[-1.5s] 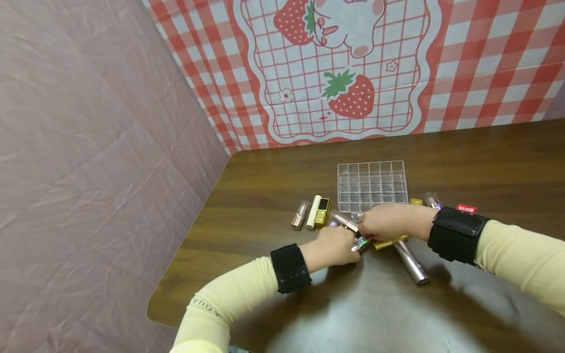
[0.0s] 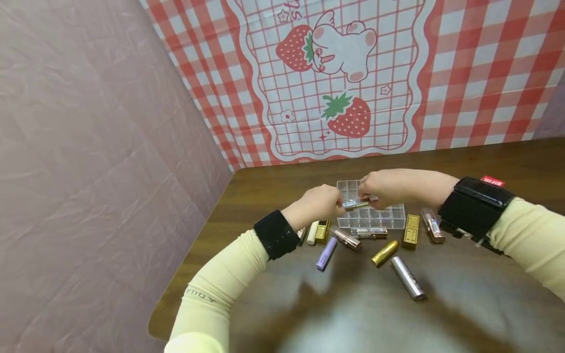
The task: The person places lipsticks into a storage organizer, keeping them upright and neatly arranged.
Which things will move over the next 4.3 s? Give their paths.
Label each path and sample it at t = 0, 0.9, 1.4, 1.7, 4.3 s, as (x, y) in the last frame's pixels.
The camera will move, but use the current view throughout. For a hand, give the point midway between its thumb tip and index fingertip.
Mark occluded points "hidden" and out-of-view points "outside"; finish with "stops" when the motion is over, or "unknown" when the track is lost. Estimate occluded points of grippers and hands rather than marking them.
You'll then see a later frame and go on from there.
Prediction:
silver lipstick with clear cap: (356, 204) (348, 186) (343, 182) (349, 183) hidden
left hand: (343, 212) (338, 192) (330, 192) (328, 194) (323, 204)
right hand: (373, 204) (360, 187) (358, 181) (352, 177) unknown

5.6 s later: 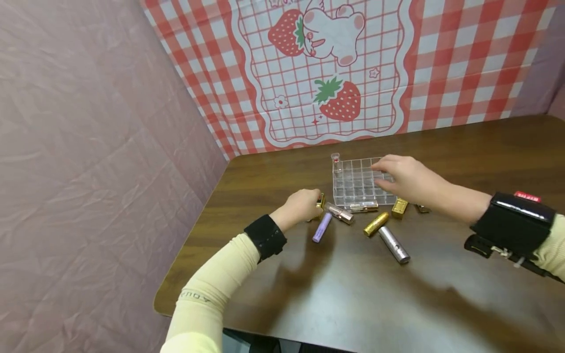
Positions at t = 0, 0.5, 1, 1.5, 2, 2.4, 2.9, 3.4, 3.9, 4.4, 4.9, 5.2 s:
silver cylindrical lipstick tube: (394, 244) (394, 244) (403, 244) (402, 239) (393, 224) (379, 195) (365, 177) (362, 177) (345, 155) (346, 159) stops
left hand: (325, 205) (375, 219) (396, 232) (394, 232) (375, 220) (360, 207) (356, 175) (362, 167) (349, 149) (351, 151) stops
right hand: (377, 177) (400, 231) (411, 250) (416, 244) (408, 230) (391, 203) (374, 186) (370, 184) (383, 183) (397, 185) (418, 180) (421, 182)

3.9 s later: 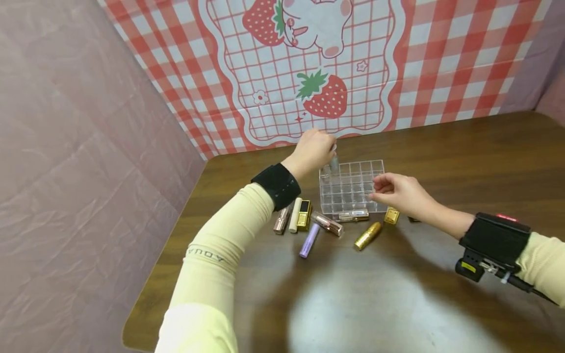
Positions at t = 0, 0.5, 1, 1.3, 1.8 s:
right hand: (375, 190) (390, 192) (411, 186) (415, 188) (416, 189)

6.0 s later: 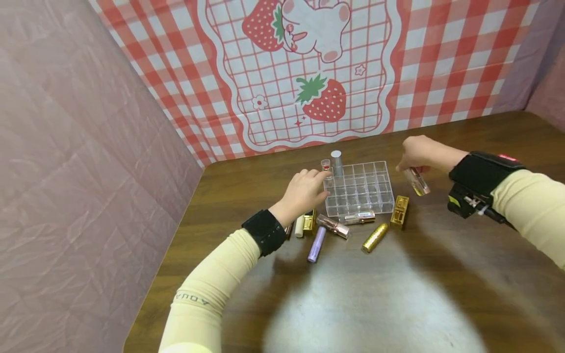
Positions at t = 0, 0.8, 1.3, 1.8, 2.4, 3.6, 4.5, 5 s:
metallic lipstick with clear cap: hidden (358, 157) (347, 164) stops
left hand: (334, 183) (327, 187) (321, 190) (318, 192) (315, 192) (327, 201) stops

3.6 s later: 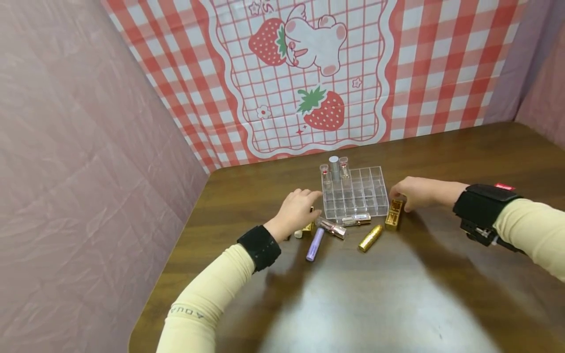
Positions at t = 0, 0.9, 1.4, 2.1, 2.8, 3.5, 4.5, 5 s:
square gold lipstick: (395, 212) (395, 212) (394, 212) (402, 196) (372, 168) (353, 163) (353, 166) (353, 168)

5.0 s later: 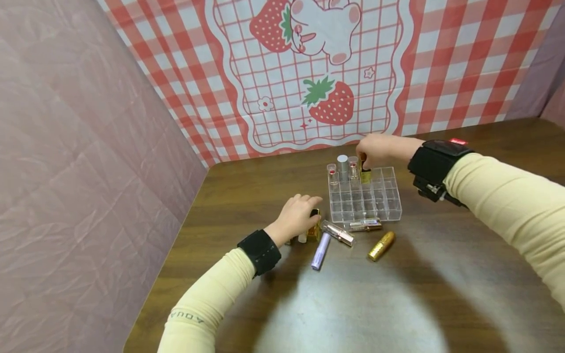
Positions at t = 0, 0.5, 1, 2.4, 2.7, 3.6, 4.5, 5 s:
rose-gold lipstick with clear cap: (290, 240) (290, 240) (290, 240) (303, 228) (314, 215) (396, 206) (421, 209) (419, 193)
left hand: (326, 207) (323, 207) (299, 209) (293, 230) (303, 219) (364, 207) (381, 209) (360, 205)
right hand: (370, 165) (368, 166) (365, 163) (387, 200) (386, 197) (401, 194) (410, 206) (421, 186)

